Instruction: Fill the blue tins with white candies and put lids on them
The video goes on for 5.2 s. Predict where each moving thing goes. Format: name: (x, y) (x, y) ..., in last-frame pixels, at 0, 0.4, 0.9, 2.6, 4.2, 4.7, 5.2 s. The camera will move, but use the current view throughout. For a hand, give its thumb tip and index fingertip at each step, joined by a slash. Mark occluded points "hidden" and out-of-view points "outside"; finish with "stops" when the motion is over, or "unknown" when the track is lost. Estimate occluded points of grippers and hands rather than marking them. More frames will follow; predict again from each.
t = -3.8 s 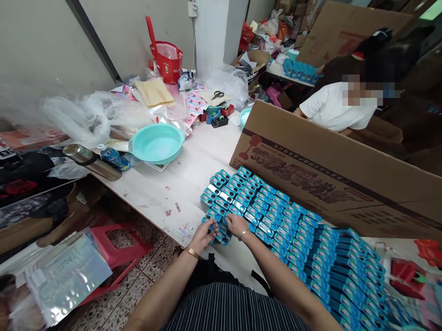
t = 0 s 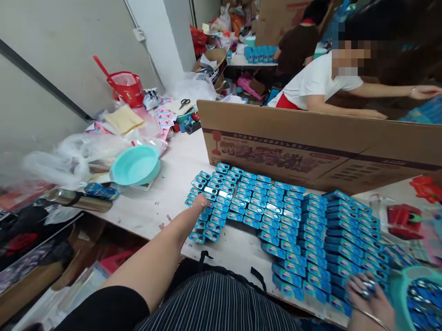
handful of small shiny blue lids: (366, 289) (246, 224) hidden hidden (225, 193) (216, 212) (208, 198)
left hand: (212, 206)/(207, 202) (211, 205)/(206, 202) (183, 227)/(184, 224) (199, 225)/(200, 224) (191, 205)/(186, 204) (211, 204)/(218, 207) (195, 200)/(197, 198)
right hand: (345, 274)/(329, 262) (239, 212)/(239, 215) (214, 198)/(214, 196) (210, 192)/(213, 188) (216, 186)/(219, 189) (215, 212)/(216, 211) (204, 197)/(203, 198)

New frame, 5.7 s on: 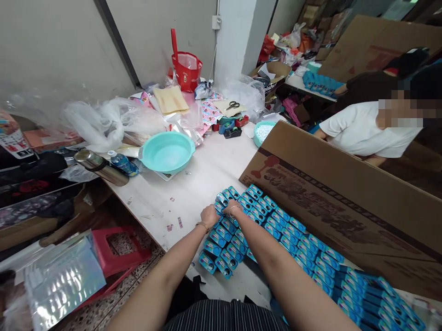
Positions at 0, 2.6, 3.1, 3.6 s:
handful of small shiny blue lids: hidden hidden (353, 314) (243, 233)

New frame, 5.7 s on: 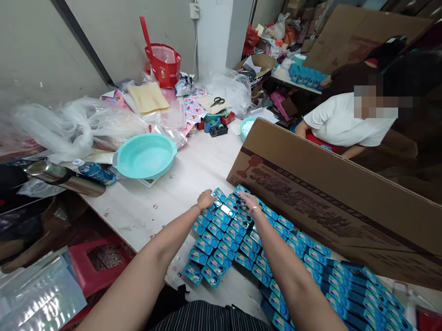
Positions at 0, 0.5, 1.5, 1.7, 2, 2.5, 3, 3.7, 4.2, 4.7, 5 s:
handful of small shiny blue lids: (242, 200) (247, 209) (255, 212) (256, 213) (258, 214) (264, 221) (256, 220) (262, 227) (267, 233) (265, 242) (250, 251)
left hand: (216, 199)/(213, 194) (221, 197)/(222, 198) (233, 207)/(230, 201) (237, 208)/(233, 204) (237, 210)/(234, 205) (246, 227)/(245, 222) (247, 224)/(244, 221) (242, 216)/(240, 218) (245, 225)/(242, 223) unknown
right hand: (235, 195)/(236, 199) (242, 205)/(244, 206) (237, 203)/(240, 200) (237, 203)/(239, 200) (253, 200)/(255, 209) (261, 217)/(261, 218) (252, 223)/(254, 218) (248, 221)/(252, 218) (261, 218)/(263, 223) (266, 236)/(267, 234) (245, 249)/(242, 240)

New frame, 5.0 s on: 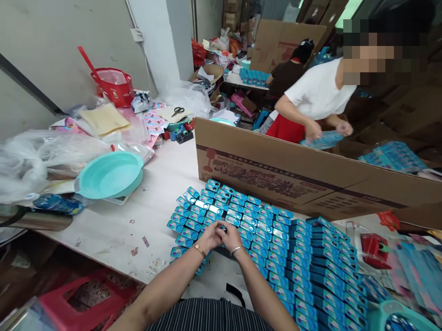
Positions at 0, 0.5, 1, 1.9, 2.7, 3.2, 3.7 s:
handful of small shiny blue lids: (222, 230) (232, 219) (234, 203) hidden hidden hidden hidden
left hand: (223, 217)/(225, 227) (215, 212)/(217, 216) (218, 200)/(219, 197) (222, 198)/(218, 191) (226, 197)/(229, 188) stops
right hand: (218, 230)/(215, 223) (229, 211)/(231, 217) (230, 198)/(232, 197) (227, 196)/(229, 193) (239, 192)/(236, 195) (233, 193)/(232, 192) (230, 191)/(230, 190)

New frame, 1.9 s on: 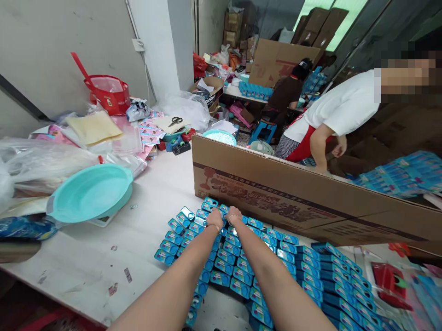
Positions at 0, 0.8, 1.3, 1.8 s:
left hand: (221, 220)/(216, 211) (225, 220)/(228, 208) stops
right hand: (225, 217)/(228, 213) (239, 213)/(236, 216) (233, 213)/(232, 211) (229, 212)/(230, 210)

